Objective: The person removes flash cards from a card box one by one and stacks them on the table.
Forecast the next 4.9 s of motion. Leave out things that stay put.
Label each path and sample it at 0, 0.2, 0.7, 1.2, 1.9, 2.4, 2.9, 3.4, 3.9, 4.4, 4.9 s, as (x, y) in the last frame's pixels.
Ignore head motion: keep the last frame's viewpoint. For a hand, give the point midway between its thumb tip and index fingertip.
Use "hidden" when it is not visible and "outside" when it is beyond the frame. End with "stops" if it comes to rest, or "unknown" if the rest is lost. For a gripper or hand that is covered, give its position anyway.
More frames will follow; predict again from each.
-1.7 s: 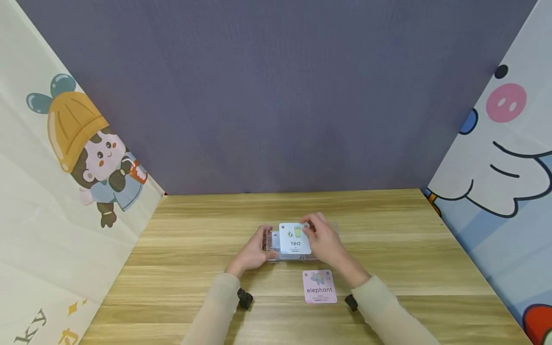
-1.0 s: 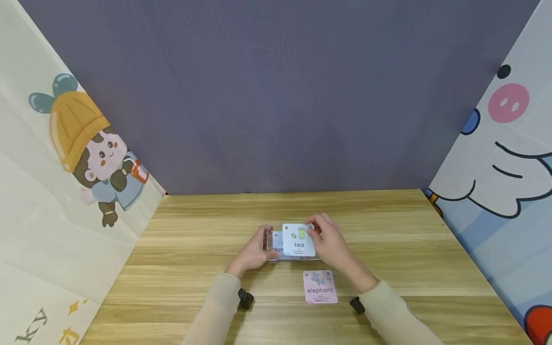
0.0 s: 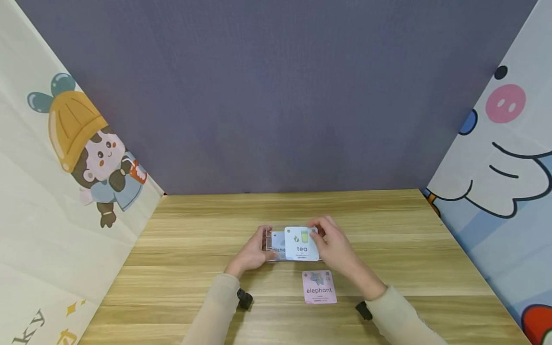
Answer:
white tea flash card: (301, 243) (302, 244) (305, 248) (306, 253) (311, 257) (314, 260) (317, 263) (319, 267) (319, 271) (318, 274) (319, 276)
right hand: (312, 233) (313, 233) (315, 237) (317, 242) (322, 245) (325, 248) (328, 252) (330, 256) (330, 260) (328, 263) (328, 265)

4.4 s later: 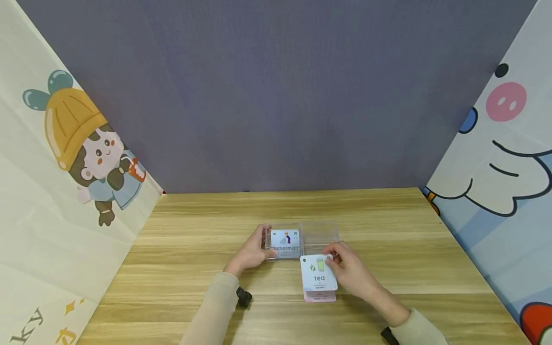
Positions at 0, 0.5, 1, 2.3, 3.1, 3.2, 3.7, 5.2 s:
white tea flash card: (318, 273) (318, 275) (318, 279) (318, 282) stops

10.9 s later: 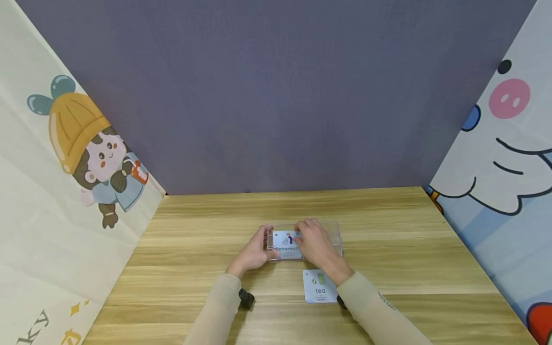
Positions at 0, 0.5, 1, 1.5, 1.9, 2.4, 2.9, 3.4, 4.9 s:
light blue fisherman flash card: (287, 244) (288, 243) (288, 239) (288, 237) (287, 234) (289, 233) (291, 234) (293, 235) (304, 238)
right hand: (296, 237) (297, 235) (298, 232) (297, 230) (298, 228) (299, 225) (301, 225) (304, 225) (316, 228)

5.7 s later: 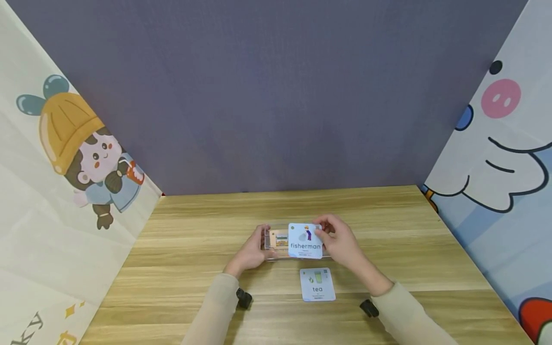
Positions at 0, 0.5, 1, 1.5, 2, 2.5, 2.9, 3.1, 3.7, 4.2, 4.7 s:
light blue fisherman flash card: (305, 241) (307, 242) (310, 246) (311, 248) (311, 251) (312, 256) (314, 259) (315, 260) (317, 266) (317, 269) (316, 272)
right hand: (318, 230) (320, 232) (322, 234) (324, 237) (323, 240) (324, 244) (324, 246) (325, 248) (328, 253) (327, 256) (326, 259)

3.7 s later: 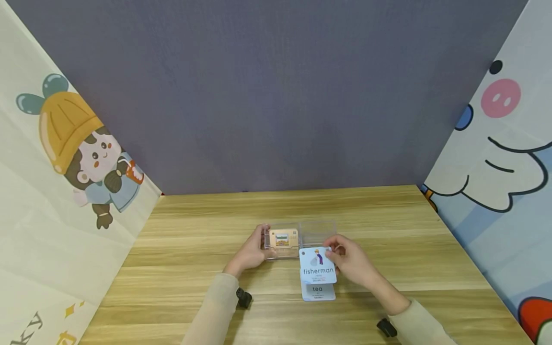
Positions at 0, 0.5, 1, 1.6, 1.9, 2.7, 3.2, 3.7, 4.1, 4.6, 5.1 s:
light blue fisherman flash card: (317, 265) (317, 268) (316, 271) (316, 273) (317, 275) (317, 280) (316, 281) stops
right hand: (328, 253) (327, 256) (326, 259) (325, 262) (326, 264) (325, 267) (326, 270) stops

